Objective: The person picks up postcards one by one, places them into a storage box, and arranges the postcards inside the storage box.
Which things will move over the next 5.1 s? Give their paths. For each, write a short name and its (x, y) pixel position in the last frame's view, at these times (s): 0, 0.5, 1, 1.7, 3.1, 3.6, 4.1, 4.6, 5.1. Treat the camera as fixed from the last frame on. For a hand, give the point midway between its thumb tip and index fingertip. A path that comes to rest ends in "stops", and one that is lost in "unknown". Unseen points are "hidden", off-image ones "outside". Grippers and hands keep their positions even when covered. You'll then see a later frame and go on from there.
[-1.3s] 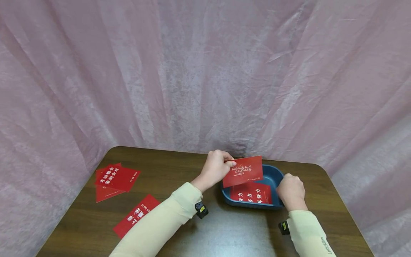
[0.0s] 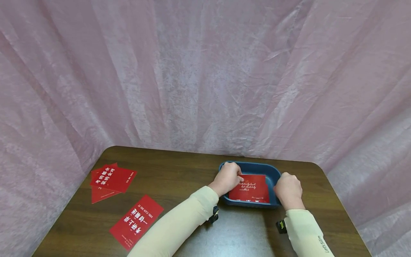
red postcard reading 考研上岸 一切顺遂: (137, 222) (137, 222) (137, 222) (137, 222) (138, 221) (148, 212) (152, 204) (162, 196) (170, 193)
left hand: (241, 178) (240, 183) (239, 183) (202, 169) (141, 211) (151, 200) (152, 194) (154, 188) (159, 183)

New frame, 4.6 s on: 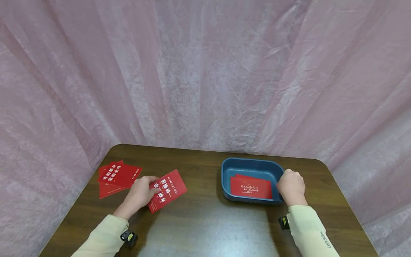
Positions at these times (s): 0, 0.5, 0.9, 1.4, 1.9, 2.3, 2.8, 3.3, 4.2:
red postcard reading 考研上岸 一切顺遂: (165, 191) (172, 188) (173, 182) (190, 168) (214, 164) (235, 163) (250, 169) (251, 179) (253, 188)
left hand: (158, 185) (163, 180) (165, 171) (179, 158) (202, 154) (223, 153) (239, 159) (243, 168) (245, 177)

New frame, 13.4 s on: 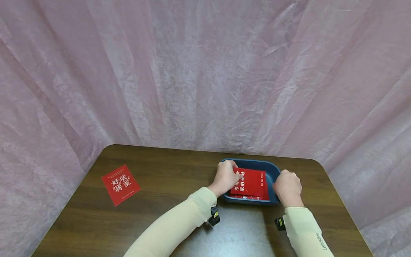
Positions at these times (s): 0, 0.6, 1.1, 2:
left hand: (239, 172) (237, 179) (237, 180) unknown

